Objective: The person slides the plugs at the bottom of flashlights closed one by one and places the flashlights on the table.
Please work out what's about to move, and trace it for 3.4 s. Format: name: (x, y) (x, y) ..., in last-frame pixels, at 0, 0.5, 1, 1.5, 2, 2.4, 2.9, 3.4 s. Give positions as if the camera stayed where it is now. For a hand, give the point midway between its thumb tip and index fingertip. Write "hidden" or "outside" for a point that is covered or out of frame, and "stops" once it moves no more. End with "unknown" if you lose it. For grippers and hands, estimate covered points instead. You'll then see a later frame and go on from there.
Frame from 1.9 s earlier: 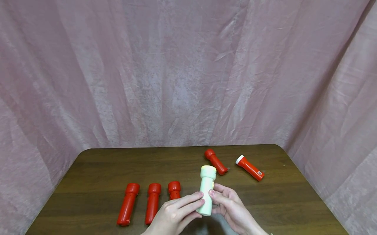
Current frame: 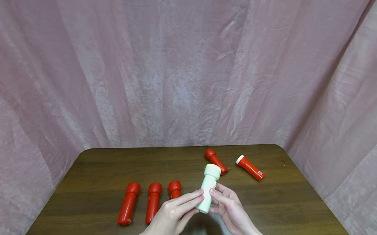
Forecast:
left hand: (201, 203) (201, 203) (202, 204) (202, 203) (203, 205) (203, 207) (203, 200) (204, 180)

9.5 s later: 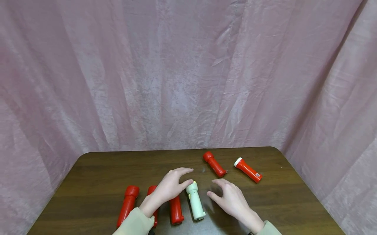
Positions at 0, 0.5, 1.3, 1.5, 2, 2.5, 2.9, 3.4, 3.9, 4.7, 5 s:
all-red flashlight: (214, 164) (214, 164) (214, 164) (214, 164) (214, 164) (215, 164) (215, 162) (217, 158) (220, 159) (217, 166) (218, 173)
left hand: (192, 175) (193, 175) (201, 176) (202, 177) (205, 178) (209, 180) (212, 178) (216, 175) (218, 175) (215, 184) (215, 190)
right hand: (208, 186) (214, 169) (211, 162) (211, 163) (210, 165) (212, 165) (212, 160) (214, 156) (218, 157) (217, 166) (216, 173)

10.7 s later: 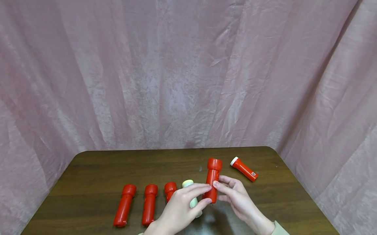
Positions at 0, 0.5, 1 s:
left hand: (210, 194) (206, 174) (211, 172)

